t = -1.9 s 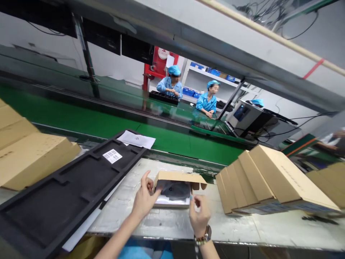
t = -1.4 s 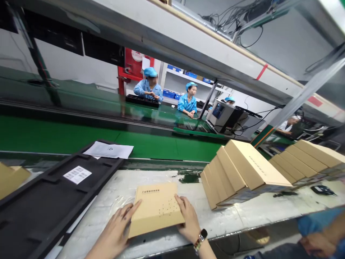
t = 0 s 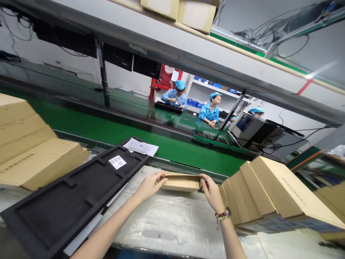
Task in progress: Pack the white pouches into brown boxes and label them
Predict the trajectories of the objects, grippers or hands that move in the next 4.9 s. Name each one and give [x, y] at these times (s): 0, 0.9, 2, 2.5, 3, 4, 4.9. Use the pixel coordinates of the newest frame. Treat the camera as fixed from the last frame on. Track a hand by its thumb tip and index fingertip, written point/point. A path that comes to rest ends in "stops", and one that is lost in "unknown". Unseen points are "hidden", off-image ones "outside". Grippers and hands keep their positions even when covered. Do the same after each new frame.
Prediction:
brown cardboard box: [181, 183] [174, 188] stops
white barcode label: [117, 162] [117, 162] [159, 214] [163, 214] [165, 228] [163, 227] [162, 236]
left hand: [166, 178]/[169, 173] [174, 218]/[182, 212] [157, 221]/[161, 214] [170, 213]/[166, 210] [171, 226]/[168, 217] [170, 225]/[163, 210] [168, 238]/[167, 219]
right hand: [204, 180]/[200, 174] [192, 192]/[191, 183] [167, 208]/[166, 207] [173, 218]/[172, 222] [174, 227]/[173, 231] [175, 225]/[171, 231] [167, 229]/[164, 235]

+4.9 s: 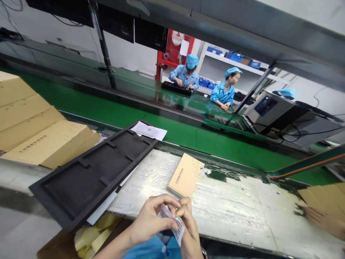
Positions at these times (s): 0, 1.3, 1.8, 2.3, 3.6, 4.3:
brown cardboard box: [185, 176] hidden hidden [181, 198] [175, 205] [176, 204]
white barcode label: [172, 222] hidden hidden [220, 208] [180, 207] [180, 207]

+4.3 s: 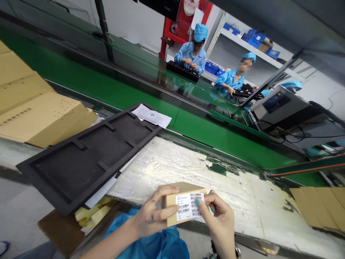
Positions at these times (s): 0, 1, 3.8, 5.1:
white translucent pouch: [152, 116] [152, 116] [154, 121] [148, 178]
left hand: [175, 220]/[178, 211] [174, 217]/[178, 210] [142, 122]/[146, 116] [133, 198]/[137, 184]
right hand: [199, 200]/[200, 209] [199, 200]/[201, 210] [151, 113]/[148, 112] [147, 109]/[149, 107]

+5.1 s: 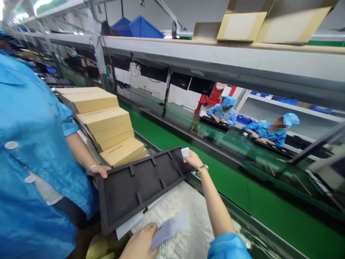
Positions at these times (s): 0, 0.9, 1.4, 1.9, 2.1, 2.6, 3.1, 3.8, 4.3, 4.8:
white translucent pouch: [170, 229] [176, 211] [178, 203] [182, 201] stops
white barcode label: [185, 153] [189, 180] [191, 196] [191, 202] stops
brown cardboard box: [123, 152] [123, 152] [122, 154] [170, 199] [218, 247] outside [222, 248] [222, 244] [219, 244] [219, 242]
left hand: [153, 246]/[160, 231] [125, 175]/[126, 164] [111, 171]/[117, 162] unknown

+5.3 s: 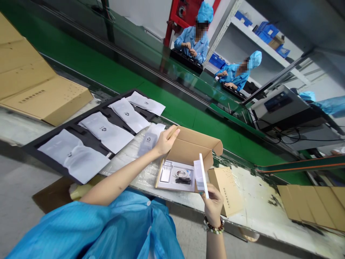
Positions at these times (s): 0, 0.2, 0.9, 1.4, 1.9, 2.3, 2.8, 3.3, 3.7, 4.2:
white translucent pouch: [151, 140] [151, 140] [151, 140] [153, 137] [141, 161] [143, 155] [141, 161] [124, 159] [121, 174] [184, 170]
brown cardboard box: [183, 161] [185, 161] [184, 161] [190, 167] stops
white plastic insert tray: [201, 176] [182, 176] [179, 174] [187, 168] [185, 172] stops
left hand: [180, 130]/[178, 136] [179, 130]/[178, 136] [183, 129]/[185, 132] [155, 146]/[146, 128] [130, 166]/[139, 160] [126, 160]/[128, 162] [131, 163]/[132, 156] [121, 170]/[118, 158] [123, 175]/[125, 167] [183, 176]/[180, 159]
right hand: [201, 190]/[199, 192] [187, 191]/[183, 189] [176, 187]/[173, 184] [178, 178]/[178, 169] [139, 171]/[158, 152] [144, 171]/[161, 157] [136, 163]/[137, 159] [135, 162]/[135, 168] [125, 181]/[129, 165] [193, 172]/[186, 162]

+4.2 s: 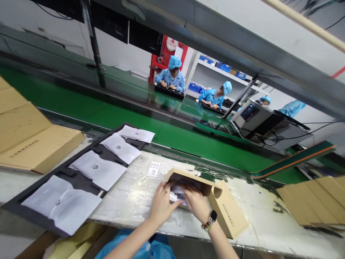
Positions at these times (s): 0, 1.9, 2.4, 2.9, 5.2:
brown cardboard box: [190, 189] [181, 191] [184, 178] [187, 167] [182, 188]
left hand: [180, 199]/[174, 181] [163, 208]/[171, 195] unknown

